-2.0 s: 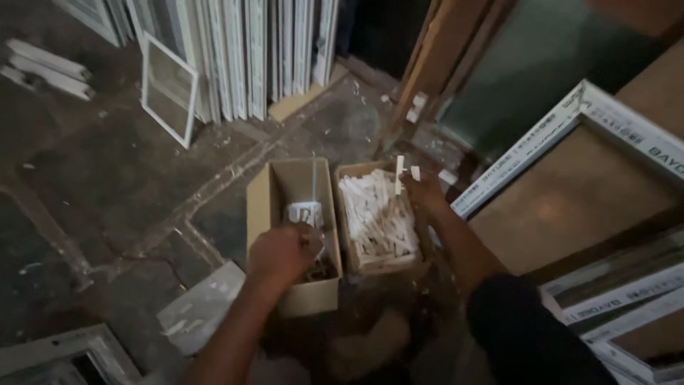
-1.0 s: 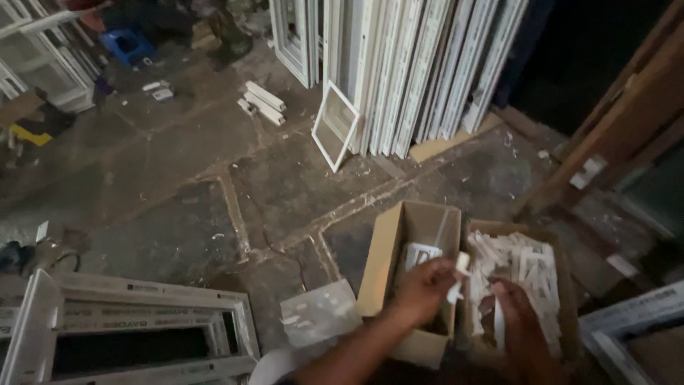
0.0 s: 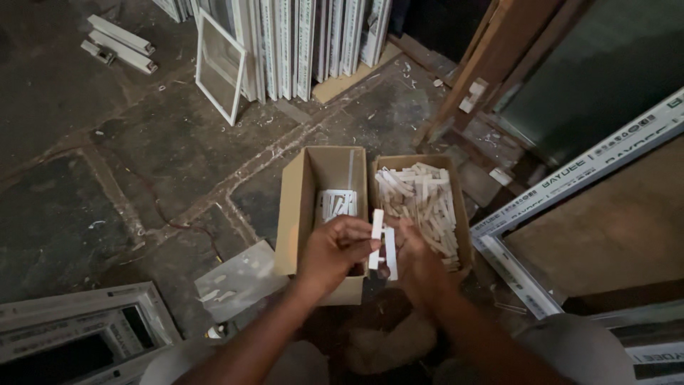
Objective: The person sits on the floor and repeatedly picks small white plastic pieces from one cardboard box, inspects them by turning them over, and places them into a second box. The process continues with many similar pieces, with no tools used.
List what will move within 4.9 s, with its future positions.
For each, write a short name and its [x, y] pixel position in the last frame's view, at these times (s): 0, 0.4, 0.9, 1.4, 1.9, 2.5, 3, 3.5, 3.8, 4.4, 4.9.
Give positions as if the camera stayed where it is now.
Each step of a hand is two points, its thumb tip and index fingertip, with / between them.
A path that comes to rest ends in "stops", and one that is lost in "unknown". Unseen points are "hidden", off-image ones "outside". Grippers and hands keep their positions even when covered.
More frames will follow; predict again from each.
small white plastic piece: [376, 238] [391, 246] [404, 248] [400, 231] [394, 240] [386, 242] [386, 238] [375, 235] [368, 230] [375, 218] [384, 221]
small white plastic piece: [390, 253] [391, 256] [389, 248] [366, 238] [369, 240] [379, 250] [388, 249] [375, 235] [368, 230] [375, 218] [384, 221]
left hand: [374, 245]/[371, 231] [365, 231]/[370, 223] [373, 227]/[379, 225] [356, 219]/[358, 214] [362, 219]/[360, 215] [377, 234]/[376, 225] [378, 236]/[381, 224] [358, 216]/[361, 209] [348, 215]/[352, 207] [350, 212]/[353, 198] [356, 221]/[359, 207]
right hand: [402, 221]/[376, 222] [395, 230]/[380, 238] [409, 226]/[393, 237] [407, 230]/[406, 222] [400, 239]/[404, 231] [385, 250]/[391, 240] [387, 251]/[395, 238] [398, 247]/[384, 237] [389, 252]/[379, 239] [399, 237]/[389, 232] [413, 233]/[406, 224]

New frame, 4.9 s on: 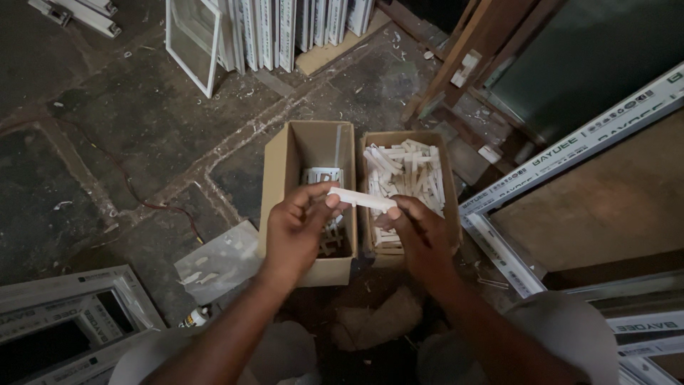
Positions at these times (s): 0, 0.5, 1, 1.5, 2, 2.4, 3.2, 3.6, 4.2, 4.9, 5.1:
small white plastic piece: [362, 200] [366, 196] [369, 197] [373, 200] [376, 205] [333, 201] hidden hidden hidden hidden hidden
small white plastic piece: [362, 200] [366, 196] [369, 197] [373, 200] [376, 205] [333, 201] hidden hidden hidden hidden hidden
left hand: [333, 200]/[336, 185] [339, 205]/[340, 181] [338, 206]/[339, 189] [340, 206]/[342, 193] [343, 213]/[343, 200] [316, 209]/[318, 202] [276, 185]/[268, 176] [200, 156]/[195, 148] [238, 142]/[237, 135] [274, 149]/[275, 141] [275, 152]/[275, 143]
right hand: [393, 212]/[385, 203] [406, 199]/[397, 188] [408, 200]/[406, 188] [409, 206]/[421, 200] [407, 210]/[421, 205] [468, 177]/[480, 164] [500, 168]/[503, 165] [480, 164]/[478, 165] [425, 193]/[430, 188] [414, 190]/[428, 186] [419, 191]/[431, 188]

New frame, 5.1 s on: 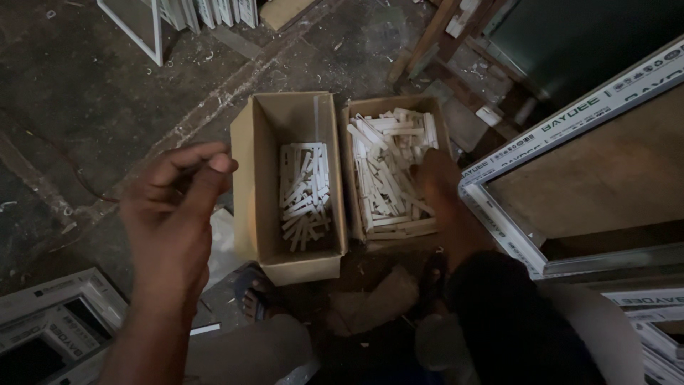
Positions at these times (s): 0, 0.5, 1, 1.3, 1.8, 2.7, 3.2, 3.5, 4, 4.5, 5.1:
small white plastic piece: hidden [442, 130] [427, 154] [426, 140] [357, 242] [335, 209] [342, 217] [351, 225] [374, 219] [365, 203] [364, 213]
small white plastic piece: hidden hidden hidden hidden [418, 226] [380, 191] [361, 225] [363, 227] [374, 219] [365, 203] [364, 213]
left hand: [220, 164]/[219, 148] [226, 167]/[222, 151] [233, 169]/[235, 154] [324, 226]/[328, 212] [354, 262]/[363, 239] [338, 228]/[333, 210] [346, 240]/[338, 216] [353, 249]/[344, 218] [368, 257]/[369, 216] [341, 240]/[340, 206] [331, 245]/[339, 212]
right hand: [411, 169]/[425, 165] [429, 142]/[430, 145] [411, 169]/[428, 165] [406, 169]/[411, 174] [388, 251]/[390, 249] [379, 207]/[379, 184] [362, 224]/[363, 216] [367, 224]/[365, 215] [384, 210]/[380, 192] [404, 195]/[395, 167] [410, 202]/[392, 191]

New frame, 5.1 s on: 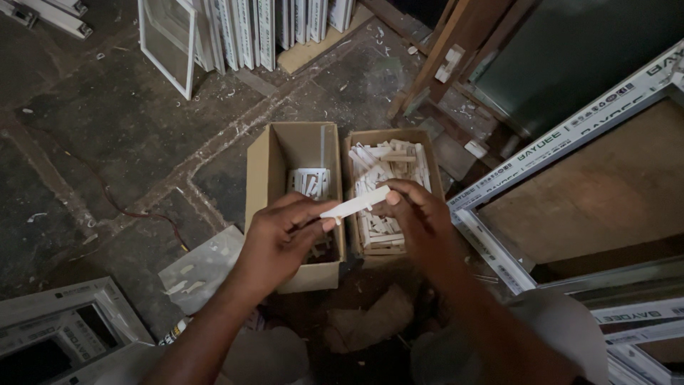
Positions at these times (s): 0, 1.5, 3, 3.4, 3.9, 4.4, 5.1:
small white plastic piece: [356, 204] [355, 205] [353, 205] [325, 188] [295, 191] hidden hidden
small white plastic piece: [356, 204] [355, 205] [353, 205] [325, 188] [295, 191] hidden hidden
left hand: [330, 226]/[337, 201] [320, 214]/[320, 208] [322, 217]/[323, 206] [306, 212]/[304, 198] [290, 218]/[270, 199] [283, 205]/[266, 187] [301, 206]/[287, 191]
right hand: [392, 197]/[379, 191] [390, 202]/[385, 190] [386, 205]/[401, 199] [401, 187]/[403, 175] [442, 169]/[443, 164] [421, 187]/[417, 191] [390, 198]/[394, 194]

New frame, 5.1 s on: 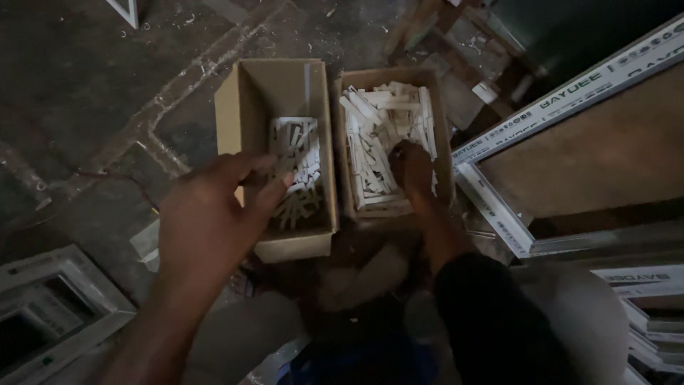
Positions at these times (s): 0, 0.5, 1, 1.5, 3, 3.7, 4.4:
small white plastic piece: hidden hidden hidden hidden [407, 132] [329, 171] [338, 173]
small white plastic piece: hidden hidden hidden hidden hidden [388, 184] [371, 169]
left hand: [285, 181]/[266, 160] [304, 180]/[285, 159] [304, 184]/[288, 157] [309, 182]/[293, 162] [303, 191]/[296, 170] [334, 184]/[334, 177] [341, 192]/[340, 173]
right hand: [389, 153]/[394, 148] [413, 112]/[414, 82] [398, 132]/[398, 123] [411, 113]/[410, 109] [391, 137]/[402, 124] [355, 208]/[364, 176] [387, 176]/[377, 161]

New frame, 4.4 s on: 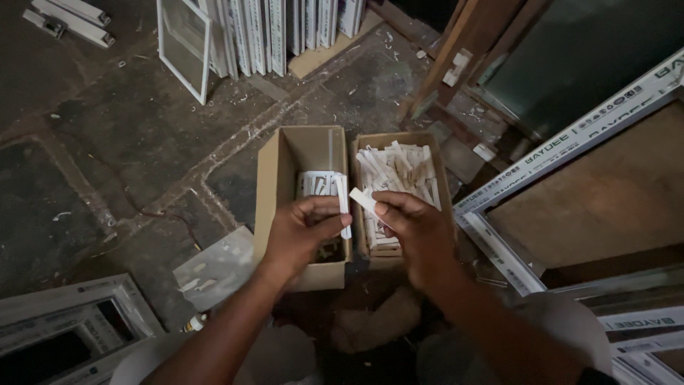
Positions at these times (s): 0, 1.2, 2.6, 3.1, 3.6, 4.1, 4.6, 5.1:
small white plastic piece: [343, 206] [353, 212] [364, 204] [368, 204] [365, 196] [361, 200] [361, 203] [357, 198]
small white plastic piece: [368, 203] [366, 224] [364, 204] [368, 204] [365, 196] [361, 200] [361, 203] [357, 198]
left hand: [345, 221]/[344, 206] [351, 233]/[347, 211] [346, 231]/[347, 210] [347, 231]/[347, 209] [338, 222]/[338, 204] [330, 212]/[329, 198] stops
right hand: [379, 208]/[374, 198] [366, 220]/[366, 214] [395, 196]/[384, 180] [395, 193]/[388, 184] [401, 192]/[394, 178] [397, 197]/[393, 184] [397, 200]/[396, 194] [399, 191]/[389, 184]

